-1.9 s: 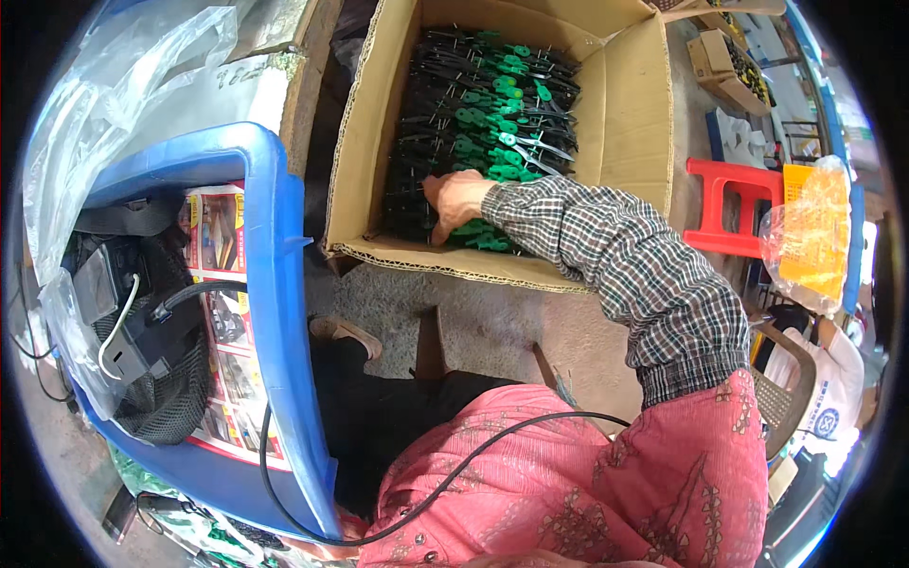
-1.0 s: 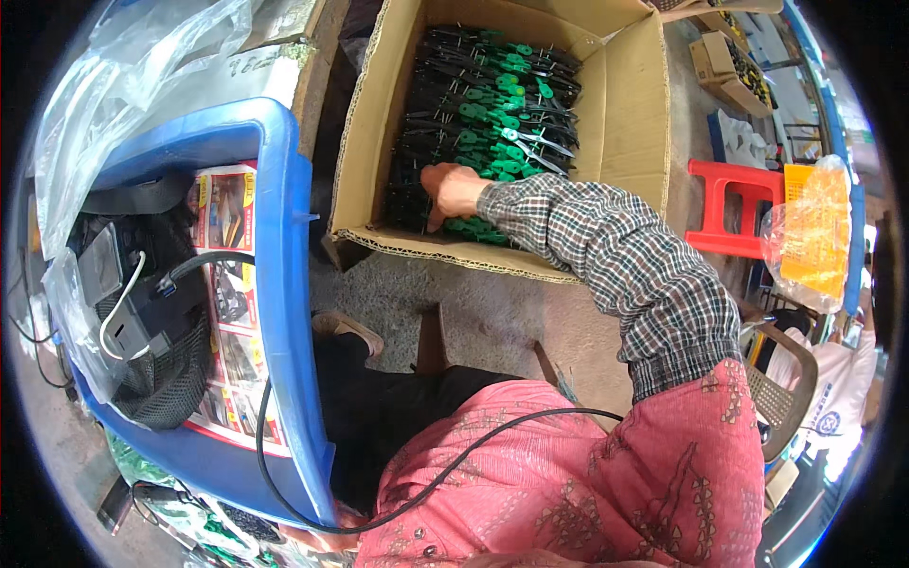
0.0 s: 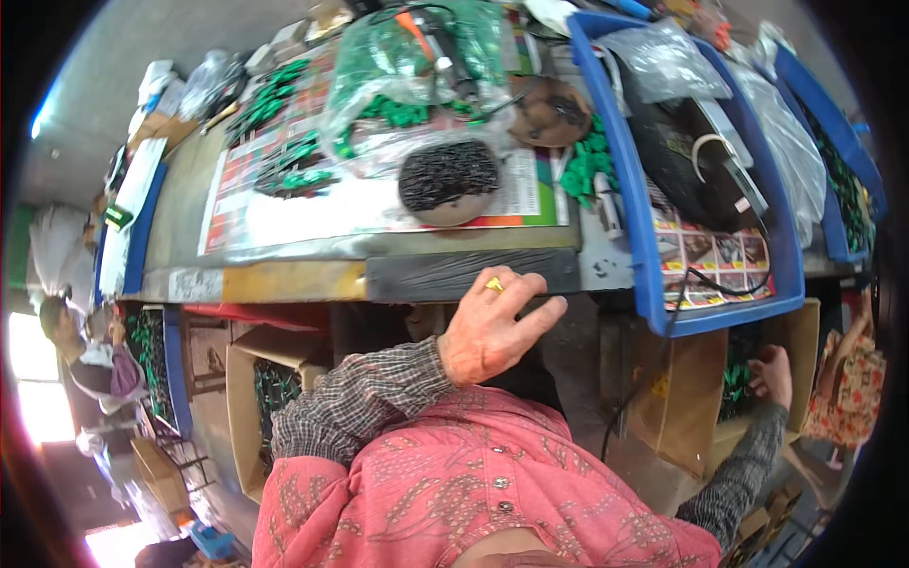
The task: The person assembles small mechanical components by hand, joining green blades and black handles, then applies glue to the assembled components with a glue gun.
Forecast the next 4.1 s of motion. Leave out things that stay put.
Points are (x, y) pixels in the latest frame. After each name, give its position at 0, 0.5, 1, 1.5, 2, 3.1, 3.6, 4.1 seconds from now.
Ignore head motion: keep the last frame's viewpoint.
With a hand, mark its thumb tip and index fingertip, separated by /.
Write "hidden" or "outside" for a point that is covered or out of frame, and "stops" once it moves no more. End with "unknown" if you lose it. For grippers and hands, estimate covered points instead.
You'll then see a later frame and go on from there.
green and black plier-like component: (295, 185) (295, 185) (295, 185) (289, 178) (268, 277) (320, 353) (302, 350) (294, 337)
green and black plier-like component: hidden hidden (274, 190) (274, 190) (274, 190) (274, 190) (274, 190) (303, 179)
left hand: (526, 324)/(560, 303) (389, 321)/(393, 313) (293, 320)/(291, 312) (282, 312)/(280, 304) (252, 294)/(253, 280) (294, 345)/(298, 343) (275, 344)/(286, 337) (267, 335)/(277, 330)
right hand: (755, 365)/(761, 353) (736, 216)/(747, 193) (299, 188)/(295, 167) (303, 184)/(289, 166) (277, 286)/(260, 259) (307, 341)/(314, 337) (284, 263)/(292, 252) (325, 173)/(324, 158)

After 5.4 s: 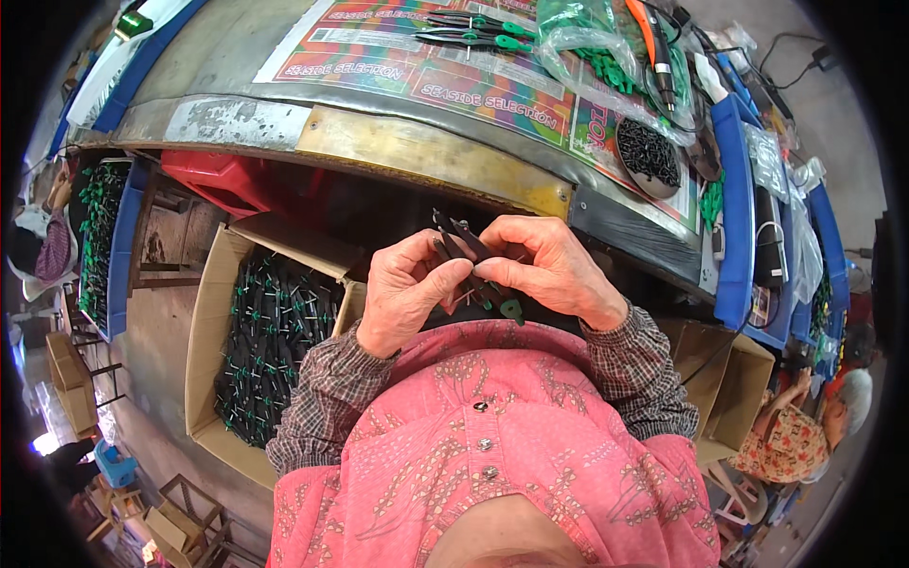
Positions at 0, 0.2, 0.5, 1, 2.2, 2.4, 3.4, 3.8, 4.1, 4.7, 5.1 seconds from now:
green and black plier-like component: (476, 284) (477, 284) (468, 281) (450, 271) (393, 242) (395, 242) (447, 274) (433, 267) (417, 268) (395, 250) (388, 246)
green and black plier-like component: (476, 40) (476, 40) (476, 40) (476, 40) (460, 69) (443, 182) (465, 255) (440, 246) hidden hidden hidden
green and black plier-like component: (480, 21) (480, 21) (480, 21) (480, 21) (480, 21) (480, 21) (480, 21) (480, 21) (480, 21) (483, 29) (433, 144)
left hand: (465, 263)/(470, 258) (462, 269)/(468, 263) (449, 268)/(456, 261) (437, 270)/(440, 262) (372, 236)/(379, 236) (379, 232)/(386, 230) (426, 264)/(428, 255) (417, 267)/(417, 261) (396, 265)/(403, 257) (374, 250)/(380, 248) (366, 240)/(375, 229)
right hand: (484, 270)/(482, 262) (481, 271)/(479, 263) (476, 263)/(475, 262) (460, 261)/(462, 255) (465, 87)/(479, 67) (442, 186)/(454, 175) (461, 252)/(458, 248) (443, 253)/(444, 248) (463, 116)/(465, 106) (480, 31)/(488, 22) (436, 154)/(440, 141)

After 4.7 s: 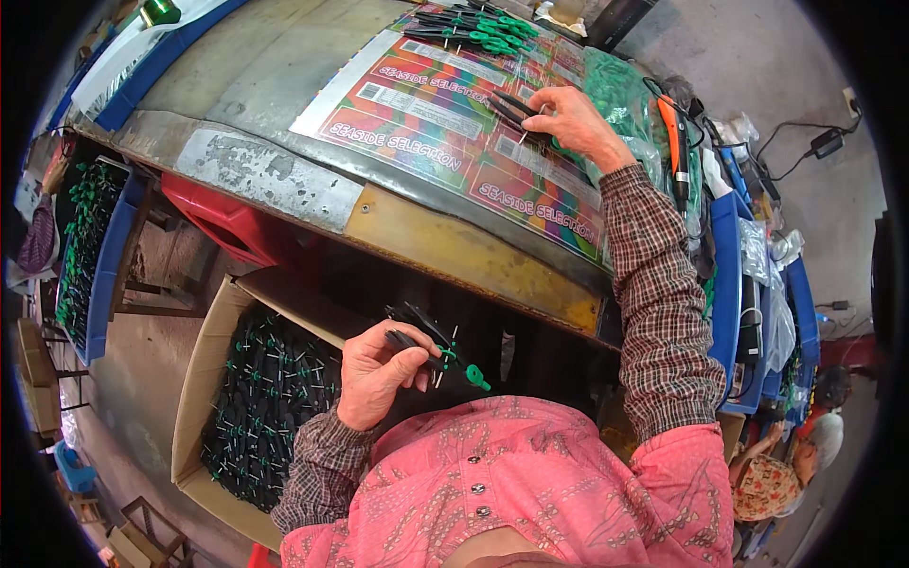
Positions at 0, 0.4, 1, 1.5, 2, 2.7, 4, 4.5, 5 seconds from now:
green and black plier-like component: (440, 352) (439, 352) (483, 377) (496, 384) (492, 381) (504, 367) (831, 306) (759, 454) (692, 466)
green and black plier-like component: (528, 119) (497, 262) (491, 365) (507, 371) (502, 370) hidden hidden hidden hidden
left hand: (421, 352)/(423, 347) (419, 346)/(423, 331) (475, 377)/(476, 366) (476, 385)/(479, 373) (465, 383)/(466, 370) (477, 394)/(474, 365) (659, 397)/(692, 379) (660, 381)/(677, 384) (663, 357)/(673, 358)
right hand: (527, 122)/(532, 111) (502, 273)/(501, 256) (495, 387)/(495, 375) (507, 376)/(503, 367) (501, 373)/(500, 364) (549, 408)/(508, 333) (874, 331)/(870, 323) (782, 447)/(793, 440) (702, 454)/(714, 452)

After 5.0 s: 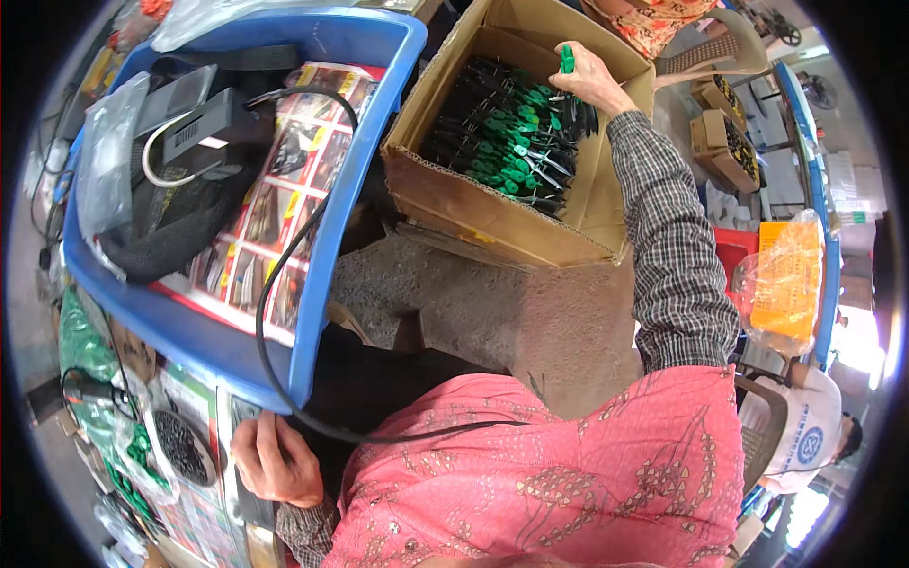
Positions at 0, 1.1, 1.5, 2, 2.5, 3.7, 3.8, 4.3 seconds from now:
green and black plier-like component: (571, 97) (547, 108) (565, 107) (559, 106) (563, 110) (569, 95) (569, 95) (556, 113)
left hand: (268, 423)/(263, 411) (279, 436)/(265, 419) (271, 446)/(256, 430) (274, 450)/(254, 438) (272, 436)/(260, 437) (273, 441)/(261, 423) (273, 445)/(261, 426) (281, 437)/(267, 436)
right hand: (554, 77)/(560, 47) (536, 132)/(539, 104) (552, 96)/(552, 69) (543, 104)/(558, 75) (558, 111)/(570, 85) (572, 91)/(573, 82) (571, 94)/(572, 82) (574, 116)/(562, 92)

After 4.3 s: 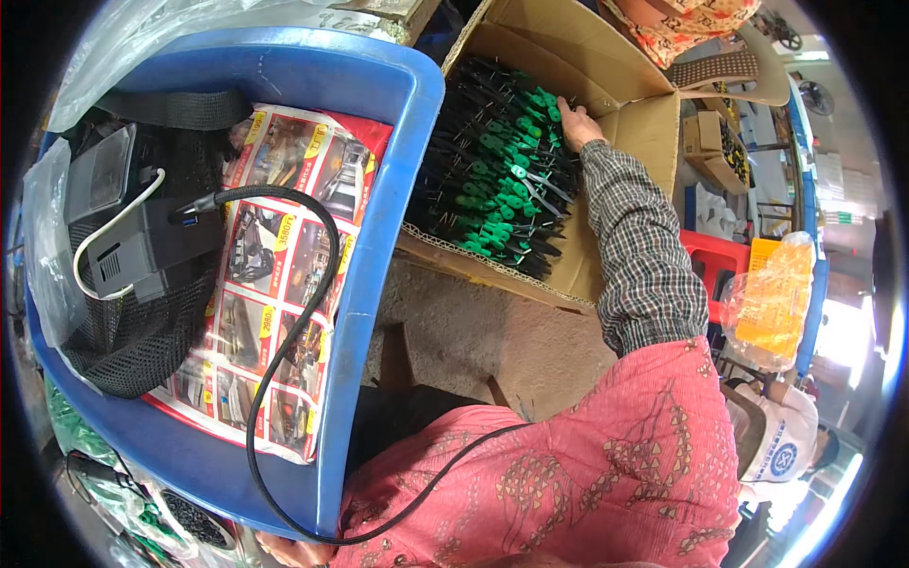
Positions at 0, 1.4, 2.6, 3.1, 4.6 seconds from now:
orange and black electric gun tool: (91, 467) (91, 467) (91, 467) (91, 467) (78, 442)
left hand: (291, 511)/(275, 505) (291, 509)/(264, 510) (305, 494)/(289, 486) (313, 551)/(297, 562) (171, 556)/(162, 557)
right hand: (574, 126)/(561, 97) (557, 140)/(560, 127) (558, 75)/(566, 52) outside (88, 436)/(63, 413)

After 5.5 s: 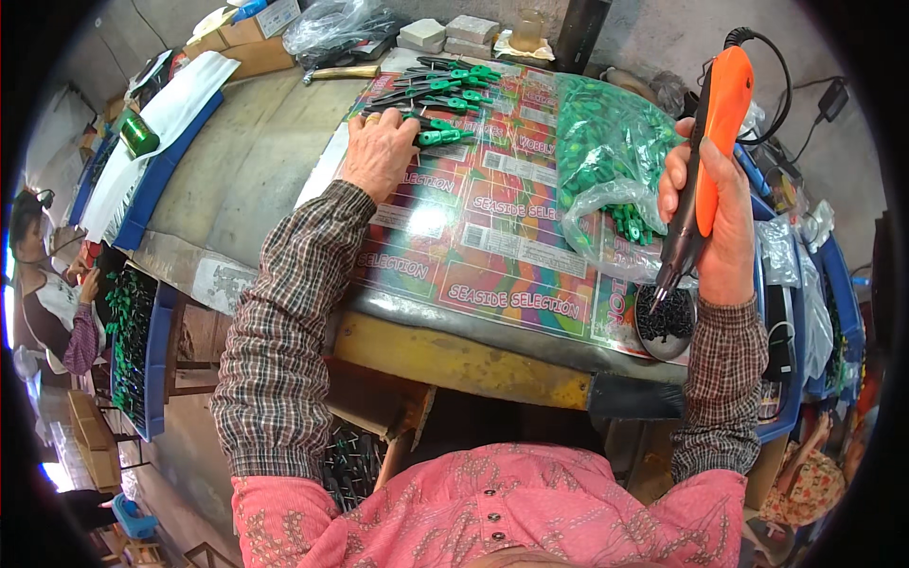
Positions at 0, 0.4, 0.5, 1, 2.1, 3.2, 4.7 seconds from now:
orange and black electric gun tool: (707, 163) (692, 197) (701, 195) (690, 188) (691, 292) (683, 365) (659, 398)
green and black plier-like component: (426, 138) (429, 151) (429, 151) (429, 151) (369, 252) (480, 356) (519, 375)
bunch of green and black components: (433, 88) (433, 88) (450, 86) (451, 93) (400, 206) stops
left hand: (410, 150)/(412, 133) (436, 125)/(427, 101) (444, 104)/(433, 79) (468, 85)/(452, 67) (359, 270)/(363, 242) (487, 377)/(494, 355) (523, 389)/(522, 380)
right hand: (707, 140)/(678, 130) (685, 203)/(660, 175) (682, 208)/(658, 178) (667, 215)/(652, 185) (668, 307)/(659, 224) (626, 379)/(629, 307) (612, 406)/(619, 338)

